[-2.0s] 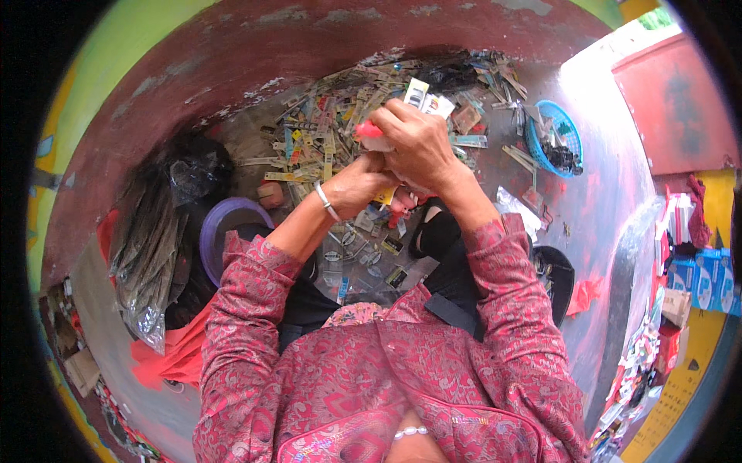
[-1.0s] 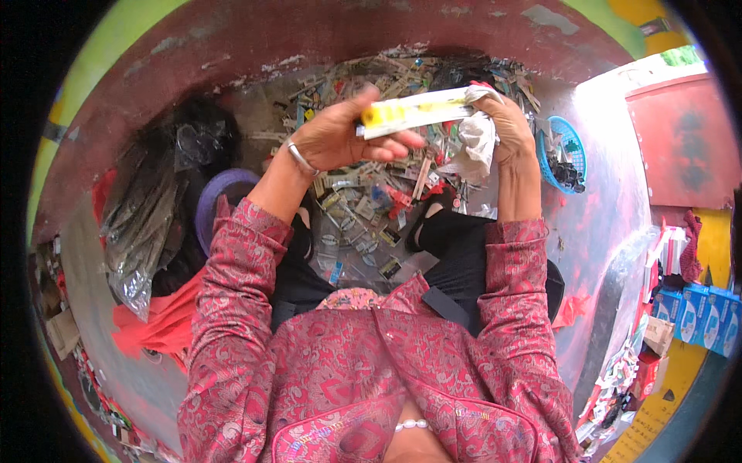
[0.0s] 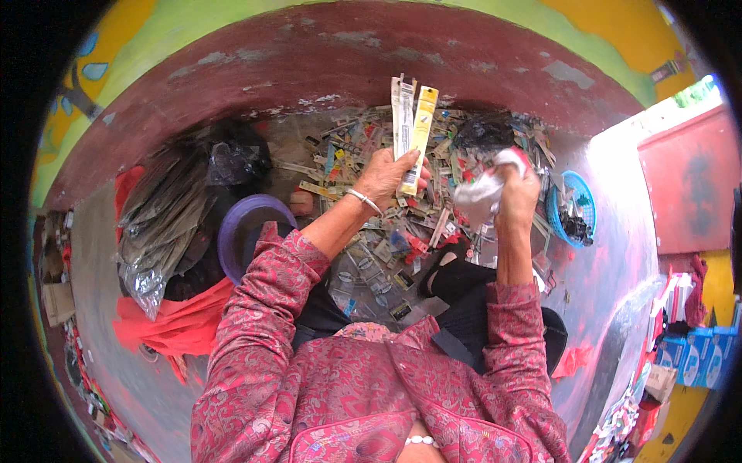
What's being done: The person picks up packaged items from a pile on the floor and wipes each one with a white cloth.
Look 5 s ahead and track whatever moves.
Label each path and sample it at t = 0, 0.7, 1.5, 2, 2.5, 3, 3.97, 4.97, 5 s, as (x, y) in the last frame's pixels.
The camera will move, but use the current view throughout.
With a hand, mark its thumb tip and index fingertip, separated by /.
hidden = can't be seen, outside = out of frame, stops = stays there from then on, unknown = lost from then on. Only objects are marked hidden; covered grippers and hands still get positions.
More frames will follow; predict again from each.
white cloth with red edge: (481, 191) (512, 190) (455, 203) (455, 200) (435, 173) (460, 210) (486, 192) (445, 202) (447, 204)
bunch of yellow and white packets: (410, 131) (427, 166) (444, 165) (437, 168) (440, 188) (445, 170) (433, 177) (404, 150) (409, 152)
left hand: (417, 153)/(423, 164) (429, 184)/(433, 195) (439, 192)/(446, 200) (438, 198)/(441, 201) (443, 223)/(446, 226) (424, 194)/(437, 210) (435, 193)/(442, 194) (412, 172)/(420, 189) (418, 181)/(423, 196)
right hand: (497, 165)/(493, 157) (523, 151)/(514, 154) (455, 166)/(449, 162) (453, 168)/(449, 155) (444, 162)/(446, 148) (464, 166)/(445, 150) (490, 161)/(490, 157) (438, 169)/(427, 156) (440, 172)/(426, 158)

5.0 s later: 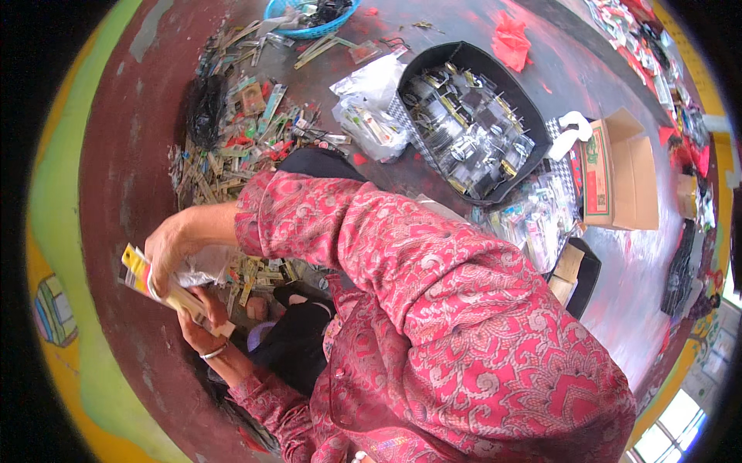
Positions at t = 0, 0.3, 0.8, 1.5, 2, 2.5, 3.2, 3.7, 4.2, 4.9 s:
white cloth with red edge: (203, 265) (203, 273) (203, 268) (406, 104) (405, 138) (401, 140) (354, 70) (259, 200) (278, 200) (287, 201)
bunch of yellow and white packets: (172, 291) (163, 274) (163, 247) (376, 74) (374, 122) (372, 127) (349, 119) (349, 119) hidden hidden
left hand: (180, 311)/(197, 292) (180, 299)/(192, 282) (173, 301)/(176, 282) (199, 258)/(208, 247) (219, 265)/(226, 258) (223, 263)/(230, 257) (178, 285)/(184, 271) (174, 318)/(175, 309) (187, 335)/(187, 324) (179, 360)/(176, 352)
right hand: (165, 303)/(166, 295) (165, 272)/(168, 261) (156, 263)/(151, 255) (375, 89)/(365, 84) (386, 128)/(390, 121) (377, 132)/(386, 123) (320, 64)/(325, 66) (246, 218)/(246, 210) (295, 230)/(289, 233) (293, 234)/(288, 229)

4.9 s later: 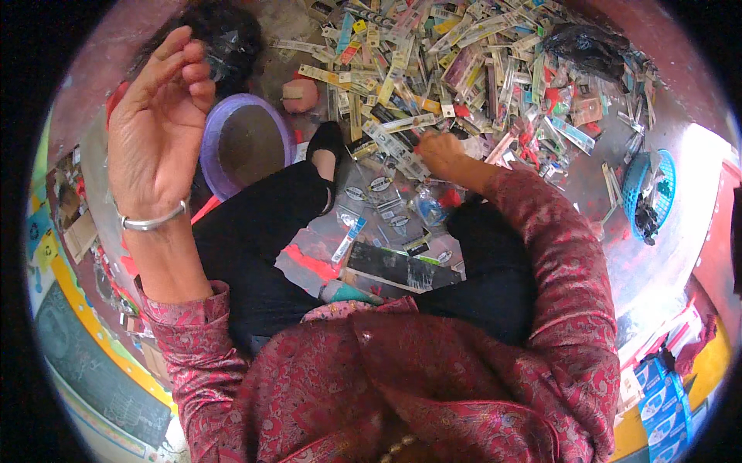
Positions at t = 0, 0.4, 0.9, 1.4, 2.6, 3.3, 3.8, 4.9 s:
white cloth with red edge: (471, 148) (496, 117) (484, 123) (475, 152) (486, 126) (428, 221) (520, 120) (476, 129)
white refill packet: hidden hidden hidden hidden hidden (360, 139) (336, 100) (343, 85)
yellow refill packet: hidden hidden hidden hidden (495, 97) (495, 97) (498, 98) (361, 114)
left hand: (180, 60)/(201, 32) (184, 65)/(205, 37) (206, 60)/(224, 36) (227, 57)/(242, 38) (265, 57)/(279, 38) (375, 99)/(391, 104) (356, 64)/(377, 62) (393, 97)/(395, 86)
right hand: (426, 151)/(431, 142) (457, 103)/(459, 98) (448, 120)/(450, 110) (432, 150)/(434, 146) (456, 130)/(460, 125) (406, 193)/(389, 185) (493, 98)/(494, 90) (445, 122)/(446, 121)

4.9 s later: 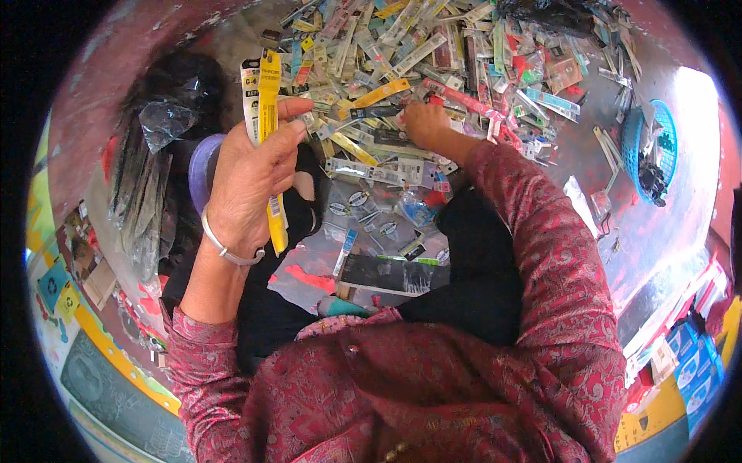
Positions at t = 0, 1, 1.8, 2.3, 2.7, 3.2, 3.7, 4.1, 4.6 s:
white cloth with red edge: (446, 120) (404, 130) (482, 125) (428, 199) (421, 196) (419, 196) (437, 177) (504, 202) (531, 208)
white refill packet: (254, 127) (307, 149) (296, 160) (297, 159) (308, 161) (295, 184) (301, 163) (317, 168) (314, 161)
yellow refill packet: (272, 150) (320, 169) (314, 153) (309, 134) (327, 155) (303, 154) (316, 162) (335, 164) (333, 164)
dark gray packet with white back: (400, 122) (355, 162) (337, 140) (335, 110) (333, 127) (370, 111) (411, 128) (492, 137) (542, 154)
left hand: (300, 124)/(309, 109) (345, 135)/(366, 128) (316, 116)/(340, 105) (324, 114)/(328, 97) (331, 113)/(349, 89) (307, 119)/(319, 107) (312, 110)/(338, 116) (327, 120)/(349, 125) (326, 119)/(346, 123)
right hand: (412, 120)/(414, 118) (364, 97)/(354, 96) (476, 107)/(482, 102) (375, 159)/(366, 179) (384, 175)/(363, 165) (399, 167)/(388, 156) (422, 148)/(424, 141) (499, 172)/(499, 163) (533, 180)/(533, 173)

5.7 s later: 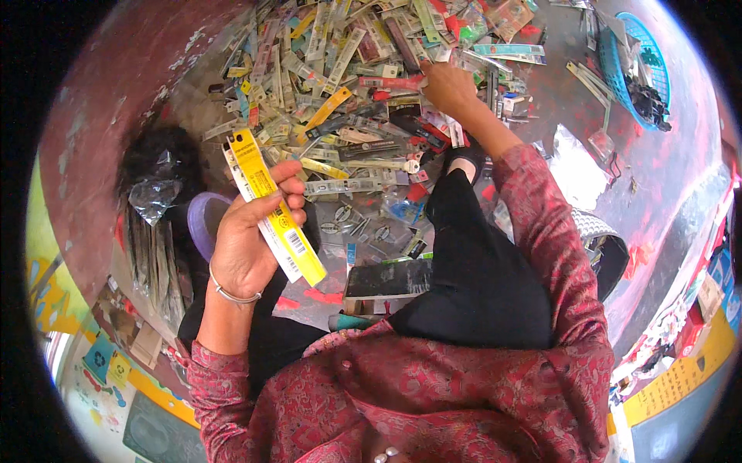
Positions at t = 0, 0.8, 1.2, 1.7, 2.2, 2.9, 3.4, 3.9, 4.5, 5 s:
white cloth with red edge: (438, 102) (360, 231) (466, 171) (449, 158) (463, 157) (518, 152) (490, 127) (406, 106) (404, 117) (437, 149)
white refill packet: (262, 218) (250, 202) (230, 212) (215, 211) (223, 211) (234, 208) (234, 210) (231, 220) (220, 222) (215, 225)
yellow refill packet: (276, 208) (268, 209) (246, 213) (235, 216) (236, 215) (247, 213) (247, 212) (244, 221) (237, 225) (232, 228)
pink refill packet: (392, 82) (288, 189) (272, 203) (246, 205) (244, 207) (248, 200) (247, 197) (247, 214) stops
small black and red packet: hidden (413, 130) (413, 130) (406, 125) (422, 111) (515, 100) (520, 109) (524, 118) stops
orange refill packet: (327, 109) (327, 109) (327, 109) (327, 109) (327, 109) (327, 109) (327, 109) (327, 109) (328, 122) (340, 141)
left hand: (275, 192)/(292, 163) (287, 177)/(293, 170) (247, 178)/(249, 173) (225, 177)/(238, 183) (227, 182)/(240, 185) (234, 177)/(251, 183) (238, 179)/(250, 183) (233, 189)/(247, 193) (232, 192)/(243, 198) (227, 196)/(239, 200)
right hand: (435, 86)/(430, 73) (330, 209)/(315, 202) (451, 139)/(457, 134) (433, 140)/(435, 137) (452, 135)/(447, 129) (517, 125)/(513, 125) (479, 95)/(482, 87) (366, 121)/(364, 115) (369, 114)/(359, 99) (419, 139)/(423, 132)

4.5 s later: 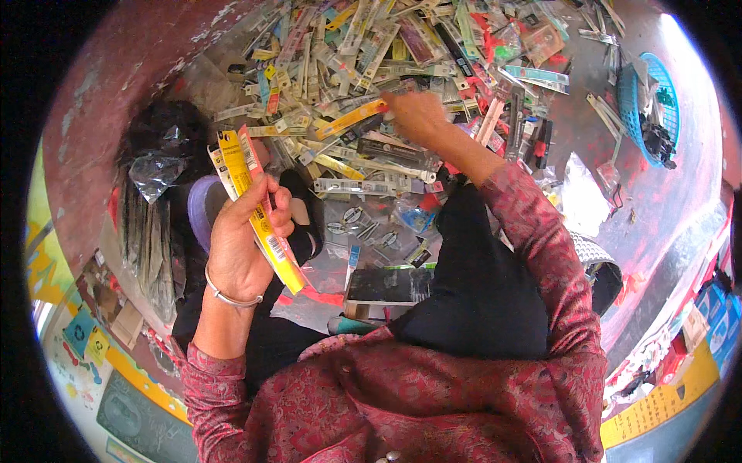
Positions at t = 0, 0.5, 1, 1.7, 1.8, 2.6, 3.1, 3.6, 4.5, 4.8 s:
white cloth with red edge: (431, 125) (459, 162) (469, 136) (415, 204) (409, 220) (389, 336) (243, 348) (411, 409) (381, 324) (345, 325)
white refill packet: (241, 206) (236, 209) (240, 209) (232, 197) (231, 198) hidden hidden hidden (164, 176) hidden
yellow refill packet: (261, 212) (256, 214) (260, 213) (249, 203) (246, 201) (206, 277) (305, 343) (275, 306) (219, 213) (165, 282)
pink refill packet: (267, 199) (262, 201) (270, 206) (269, 210) (273, 218) (124, 224) (185, 251) (270, 280) (211, 199) (162, 284)
orange refill packet: (355, 117) (365, 139) (365, 139) (365, 139) (365, 139) (365, 139) (365, 139) (365, 139) (365, 139) hidden
gray packet with black top: hidden hidden (451, 55) (321, 96) (302, 101) (168, 219) (218, 248) (278, 278) (200, 180) (169, 271)
left hand: (260, 174)/(271, 182) (254, 178)/(267, 184) (256, 173)/(269, 181) (253, 172)/(269, 139) (245, 167)/(265, 132) (148, 258)/(170, 231) (388, 361)/(390, 354) (361, 332)/(377, 319) (176, 202)/(250, 126) (96, 270)/(116, 163)
right hand: (398, 117)/(389, 100) (443, 149)/(447, 142) (459, 103)/(473, 96) (365, 162)/(382, 167) (354, 171)/(369, 178) (315, 305)/(317, 259) (260, 348)/(203, 352) unknown

